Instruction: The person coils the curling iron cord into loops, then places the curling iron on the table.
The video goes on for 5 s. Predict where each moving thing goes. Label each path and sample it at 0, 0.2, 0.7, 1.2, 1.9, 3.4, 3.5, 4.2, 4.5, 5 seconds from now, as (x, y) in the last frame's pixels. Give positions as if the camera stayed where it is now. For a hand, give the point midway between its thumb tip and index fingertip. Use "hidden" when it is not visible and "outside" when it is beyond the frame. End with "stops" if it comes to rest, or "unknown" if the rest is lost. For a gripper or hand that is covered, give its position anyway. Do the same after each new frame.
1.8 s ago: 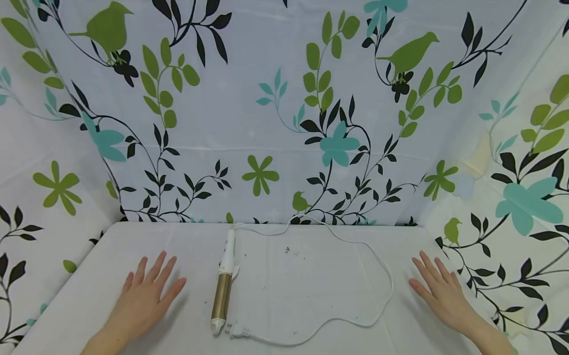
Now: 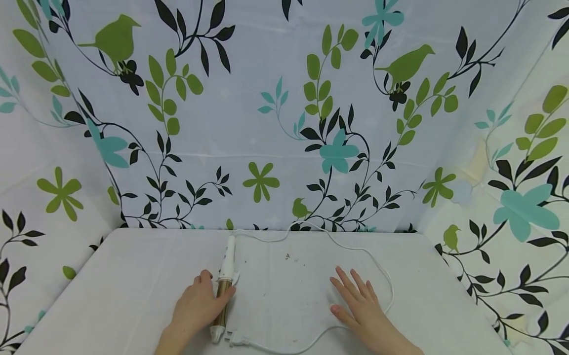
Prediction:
white and gold curling iron with cord: (226, 281) (225, 281) (225, 281) (218, 272) (229, 262) (255, 273) (254, 273) (249, 273) stops
left hand: (218, 283) (223, 298) (222, 304) (209, 295) (211, 272) (230, 272) (230, 272) (222, 278) stops
right hand: (325, 291) (320, 286) (304, 294) (307, 304) (307, 305) (313, 269) (312, 269) (314, 276) (304, 280) (302, 301)

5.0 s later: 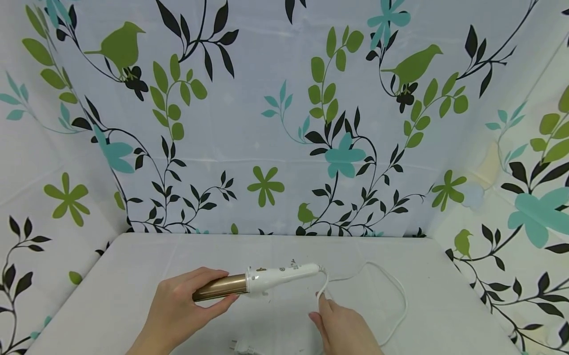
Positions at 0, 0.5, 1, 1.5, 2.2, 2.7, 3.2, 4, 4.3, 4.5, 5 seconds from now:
white and gold curling iron with cord: (254, 282) (254, 282) (249, 283) (253, 294) (255, 299) (259, 301) (259, 300) (253, 294) (249, 289) stops
left hand: (229, 287) (230, 288) (226, 289) (229, 297) (229, 301) (232, 303) (233, 302) (227, 297) (223, 293) stops
right hand: (308, 308) (312, 316) (316, 309) (320, 308) (317, 277) (318, 272) (313, 271) (306, 276) (302, 278) (298, 280) (308, 294)

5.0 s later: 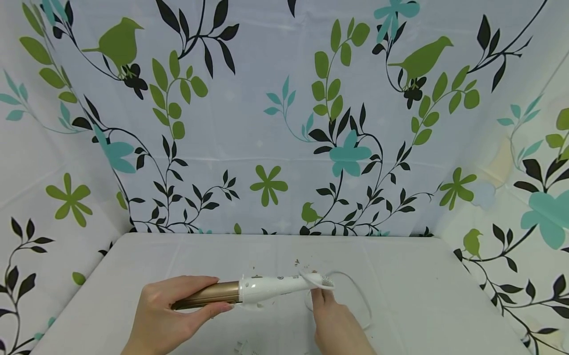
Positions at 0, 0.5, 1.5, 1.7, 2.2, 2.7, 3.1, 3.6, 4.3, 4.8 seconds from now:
white and gold curling iron with cord: (248, 290) (247, 287) (249, 282) (249, 282) (252, 285) (251, 286) (251, 291) (254, 295) (253, 300) (255, 304)
left hand: (221, 296) (220, 293) (223, 287) (224, 287) (226, 291) (225, 294) (226, 298) (229, 300) (228, 304) (230, 307)
right hand: (312, 297) (313, 304) (312, 314) (313, 310) (318, 302) (315, 301) (315, 299) (316, 280) (309, 267) (308, 266)

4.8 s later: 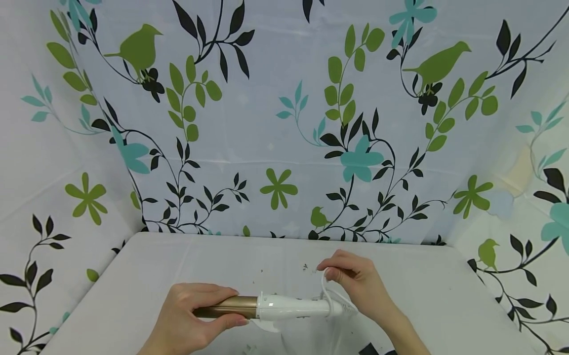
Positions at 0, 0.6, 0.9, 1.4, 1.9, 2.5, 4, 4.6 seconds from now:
white and gold curling iron with cord: (265, 308) (269, 308) (267, 303) (270, 299) (262, 291) (257, 286) (253, 278) (254, 280)
left hand: (240, 309) (243, 309) (241, 305) (243, 305) (235, 298) (230, 294) (227, 287) (226, 288)
right hand: (318, 271) (313, 278) (310, 277) (312, 277) (300, 281) (298, 291) (305, 306) (309, 304)

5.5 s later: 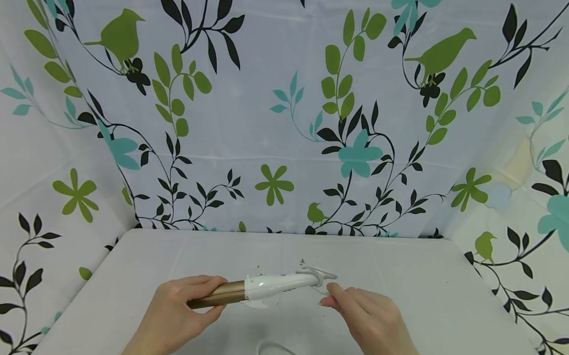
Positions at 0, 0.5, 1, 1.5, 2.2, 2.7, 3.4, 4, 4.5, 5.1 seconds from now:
white and gold curling iron with cord: (253, 288) (253, 292) (247, 300) (246, 304) (248, 310) (250, 313) (256, 307) (251, 296) (242, 289) (245, 286)
left hand: (221, 293) (220, 296) (214, 302) (211, 306) (215, 310) (219, 312) (225, 309) (219, 301) (212, 295) (214, 292)
right hand: (319, 300) (317, 306) (314, 301) (310, 282) (303, 278) (296, 279) (290, 300) (282, 318) (280, 326) (276, 319)

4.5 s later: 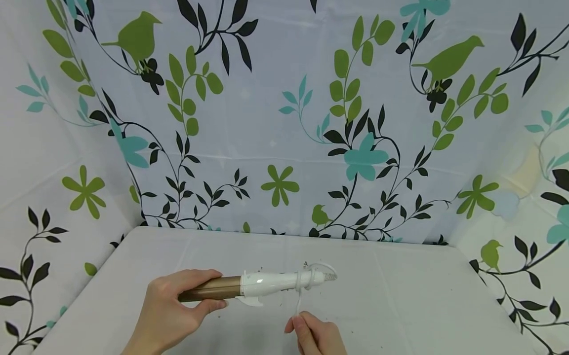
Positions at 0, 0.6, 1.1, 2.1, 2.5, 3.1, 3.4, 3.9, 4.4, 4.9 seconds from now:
white and gold curling iron with cord: (250, 285) (252, 282) (254, 284) (250, 282) (255, 286) (261, 271) (262, 261) (264, 262) stops
left hand: (221, 290) (223, 287) (225, 289) (220, 289) (221, 289) (224, 273) (225, 264) (227, 263) stops
right hand: (286, 322) (282, 316) (278, 320) (292, 320) (298, 322) (312, 278) (313, 260) (313, 243) (316, 235) (316, 231)

